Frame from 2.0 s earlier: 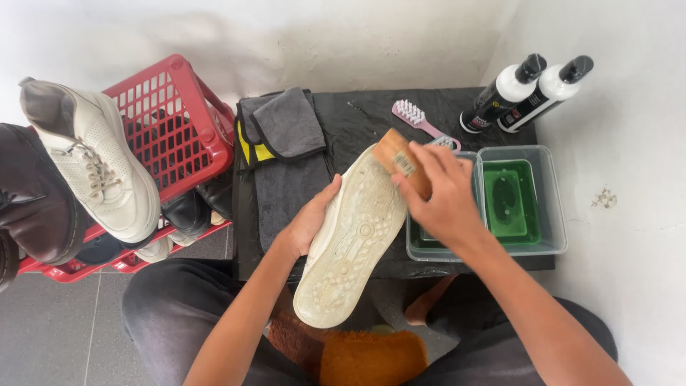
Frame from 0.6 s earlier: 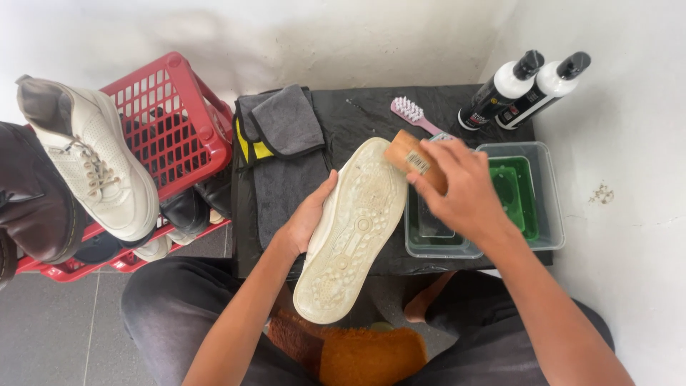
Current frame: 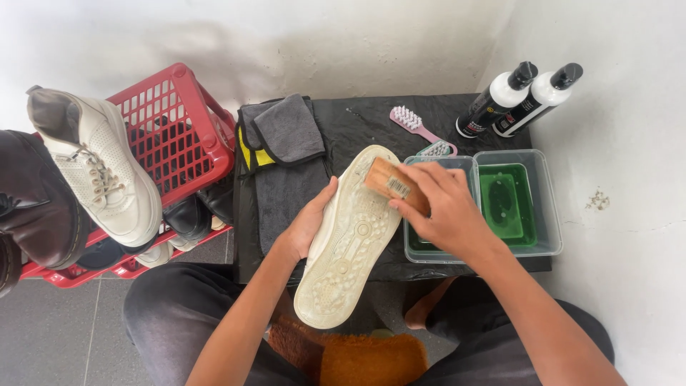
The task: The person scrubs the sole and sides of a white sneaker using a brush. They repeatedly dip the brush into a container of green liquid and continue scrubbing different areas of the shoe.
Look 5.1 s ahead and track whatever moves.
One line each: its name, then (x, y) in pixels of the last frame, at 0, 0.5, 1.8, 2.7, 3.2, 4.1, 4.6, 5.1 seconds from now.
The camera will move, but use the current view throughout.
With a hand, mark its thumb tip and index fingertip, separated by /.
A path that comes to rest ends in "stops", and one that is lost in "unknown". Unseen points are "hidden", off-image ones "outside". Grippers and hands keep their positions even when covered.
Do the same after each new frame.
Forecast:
white sneaker: (348, 236) (350, 236) (350, 221) stops
wooden scrub brush: (398, 187) (411, 177) (413, 190) (416, 182) (406, 192) (407, 185) (402, 200) (405, 199)
left hand: (334, 172)/(353, 202) (333, 173)/(354, 201) (320, 161)/(353, 183) (316, 164)/(347, 182) (321, 164)/(348, 184) (318, 163)/(348, 180) (320, 160)/(354, 180) (317, 161)/(348, 179)
right hand: (391, 204)/(397, 165) (404, 194)/(414, 157) (406, 209)/(409, 168) (407, 200)/(416, 161) (400, 210)/(401, 170) (401, 202)/(407, 164) (395, 221)/(397, 180) (400, 220)/(402, 181)

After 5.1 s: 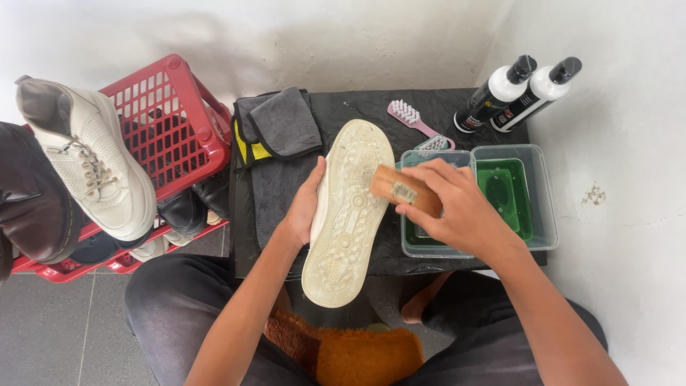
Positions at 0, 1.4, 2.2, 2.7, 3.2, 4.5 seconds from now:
wooden scrub brush: (405, 192) (398, 219) (397, 213) (396, 235) (395, 231) (403, 208)
right hand: (400, 213)/(402, 174) (393, 242)/(392, 204) (396, 233)/(394, 197) (396, 257)/(390, 219) (394, 255)/(389, 218) (400, 226)/(399, 189)

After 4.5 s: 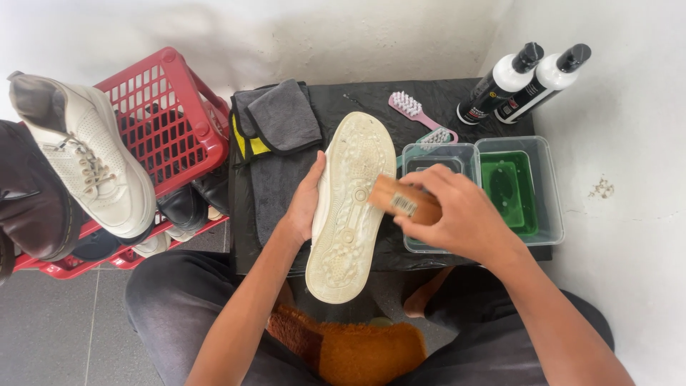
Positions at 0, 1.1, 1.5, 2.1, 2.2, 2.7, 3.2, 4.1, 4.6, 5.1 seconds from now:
wooden scrub brush: (405, 202) (393, 227) (401, 208) (395, 207) (404, 185) (392, 198) (382, 198) (397, 162) (400, 154) (383, 160)
right hand: (402, 220)/(401, 181) (389, 247)/(383, 210) (394, 226)/(393, 189) (390, 225)/(387, 191) (399, 203)/(403, 165) (384, 217)/(384, 179) (377, 217)/(377, 179) (391, 180)/(401, 141) (394, 171)/(404, 133) (378, 176)/(383, 138)

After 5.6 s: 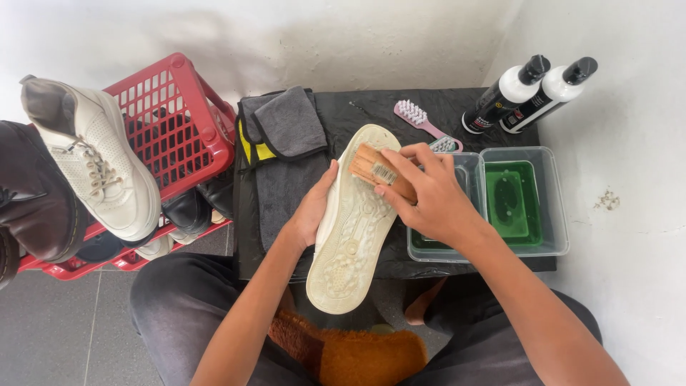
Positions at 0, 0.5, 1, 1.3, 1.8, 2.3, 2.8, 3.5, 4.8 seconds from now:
wooden scrub brush: (383, 173) (390, 152) (398, 142) (384, 163) (391, 151) (391, 149) (393, 153) (381, 187) (383, 200)
right hand: (378, 191)/(381, 151) (384, 167)/(392, 130) (391, 157)/(402, 123) (378, 182)/(383, 140) (386, 169)/(395, 128) (383, 167)/(393, 128) (385, 171)/(395, 132) (379, 208)/(376, 167) (381, 220)/(375, 179)

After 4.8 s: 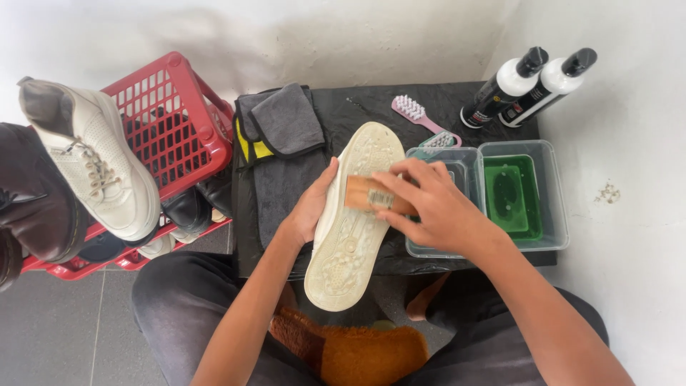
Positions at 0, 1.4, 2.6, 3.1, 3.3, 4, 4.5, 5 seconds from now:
wooden scrub brush: (381, 196) (394, 151) (395, 148) (405, 137) (398, 143) (407, 140) (395, 146) (403, 135)
left hand: (327, 159)/(351, 178) (328, 158)/(350, 180) (330, 155)/(353, 184) (326, 158)/(346, 184) (329, 157)/(350, 184) (325, 160)/(344, 188) (330, 157)/(351, 186) (327, 160)/(343, 189)
right hand: (378, 216)/(372, 175) (389, 168)/(394, 131) (388, 163)/(399, 127) (399, 154)/(412, 118) (390, 161)/(404, 123) (401, 159)/(412, 122) (388, 166)/(399, 127) (395, 152)/(412, 115)

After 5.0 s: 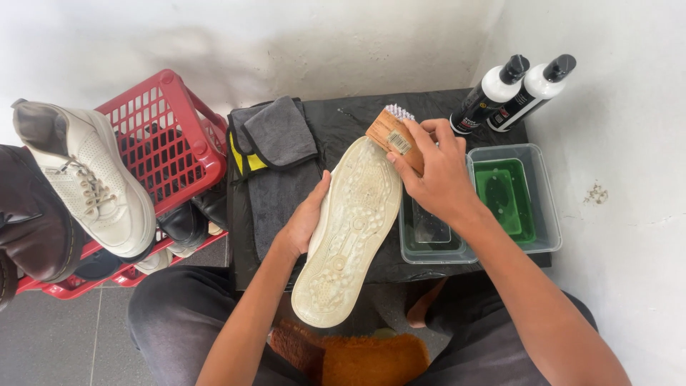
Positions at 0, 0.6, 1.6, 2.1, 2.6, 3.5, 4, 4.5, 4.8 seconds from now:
wooden scrub brush: (397, 142) (398, 150) (407, 151) (408, 149) (407, 163) (415, 159) (414, 162) (407, 173) (400, 188)
right hand: (390, 159)/(405, 122) (390, 170)/(400, 131) (401, 169)/(411, 131) (402, 167)/(411, 128) (402, 182)/(408, 143) (410, 177)/(421, 138) (409, 179)/(419, 141) (403, 192)/(410, 152) (397, 209)/(396, 168)

